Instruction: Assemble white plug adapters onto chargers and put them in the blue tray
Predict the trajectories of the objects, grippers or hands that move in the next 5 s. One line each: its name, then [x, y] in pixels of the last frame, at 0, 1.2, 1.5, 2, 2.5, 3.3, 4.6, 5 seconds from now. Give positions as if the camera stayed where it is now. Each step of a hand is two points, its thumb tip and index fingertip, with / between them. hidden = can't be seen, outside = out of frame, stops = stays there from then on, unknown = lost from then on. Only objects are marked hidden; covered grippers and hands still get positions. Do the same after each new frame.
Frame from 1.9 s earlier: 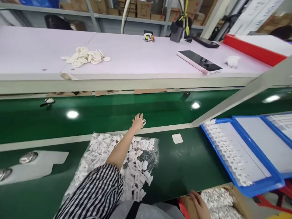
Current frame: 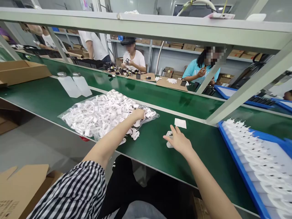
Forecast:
white plug adapter: [145, 114] [176, 130] stops
white plug adapter: hidden hidden hidden hidden hidden [141, 125] [174, 141] [178, 142]
left hand: [143, 118]/[144, 114] [173, 135]/[174, 128] [174, 134]/[174, 130] [173, 135]/[172, 131] [153, 126]/[154, 122] [137, 127]/[142, 122] [175, 145]/[175, 140] [173, 143]/[174, 140]
right hand: [164, 134]/[169, 126] [176, 130]/[175, 128] [175, 133]/[174, 128] [176, 134]/[173, 131] [175, 134]/[173, 128] [180, 137]/[177, 134] [177, 143]/[174, 139] [177, 143]/[174, 143]

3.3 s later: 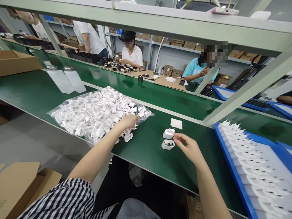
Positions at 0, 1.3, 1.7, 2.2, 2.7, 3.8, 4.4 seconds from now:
white charger body: [167, 135] [167, 135] [167, 135] [167, 135] [167, 135] outside [268, 208]
white charger body: [168, 145] [168, 145] [170, 147] [167, 144] [167, 144] outside [264, 215]
white plug adapter: [170, 131] [170, 131] [170, 131] [170, 131] [170, 131] outside [273, 207]
white plug adapter: [136, 125] [169, 142] [173, 143] [170, 140] [170, 140] outside [274, 217]
left hand: [132, 127]/[137, 122] [170, 147]/[170, 142] [167, 144]/[169, 141] [113, 193]/[110, 197] [115, 218]/outside outside outside/[247, 175]
right hand: [175, 139]/[172, 135] [172, 145]/[169, 141] [172, 144]/[169, 145] [165, 211]/[166, 218] outside outside outside

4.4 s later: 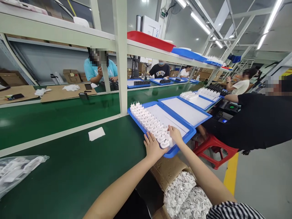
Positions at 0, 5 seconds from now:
left hand: [168, 148]/[150, 133] outside
right hand: [169, 126]/[168, 130] [73, 160]/[72, 165]

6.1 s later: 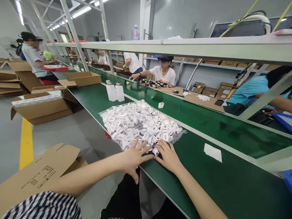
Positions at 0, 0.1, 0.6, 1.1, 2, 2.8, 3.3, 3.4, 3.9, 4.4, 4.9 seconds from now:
white charger body: [161, 105] [161, 105] [161, 105] [176, 109] [208, 143] [207, 156] [206, 155] [206, 154] [205, 155] stops
white plug adapter: [156, 151] [156, 151] [164, 150] [198, 148] [220, 147] [206, 153] stops
left hand: [141, 177]/[154, 153] [139, 176]/[152, 157] [162, 151]/[160, 139] [172, 112]/[172, 111] [203, 146]/[204, 141] [203, 157]/[203, 151] [202, 156]/[202, 154] [202, 156]/[202, 153] [201, 154]/[200, 152] [201, 152]/[201, 151] [200, 151]/[199, 150]
right hand: [155, 155]/[154, 146] [156, 155]/[155, 147] [169, 155]/[163, 150] [199, 146]/[196, 145] [220, 148]/[218, 145] [208, 156]/[205, 149] [208, 159]/[207, 157] [208, 159]/[208, 157] [207, 157]/[207, 156] stops

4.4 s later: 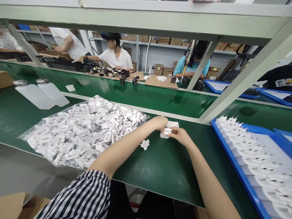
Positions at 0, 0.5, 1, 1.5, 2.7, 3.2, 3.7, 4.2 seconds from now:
white charger body: [71, 88] [71, 88] [71, 88] [71, 88] [71, 88] [106, 91] [126, 85] [162, 159]
white plug adapter: hidden hidden hidden [128, 125] [182, 130] [178, 139] [173, 147] [169, 155]
left hand: [162, 133]/[163, 132] [161, 132]/[161, 132] [129, 128]/[134, 124] [126, 126]/[129, 126] [126, 98]/[128, 95] [105, 95]/[101, 90] [126, 93]/[123, 91] [164, 166]/[163, 154]
right hand: [168, 134]/[168, 133] [168, 134]/[168, 132] [166, 137]/[164, 130] [168, 135]/[170, 125] [179, 130]/[179, 126] unknown

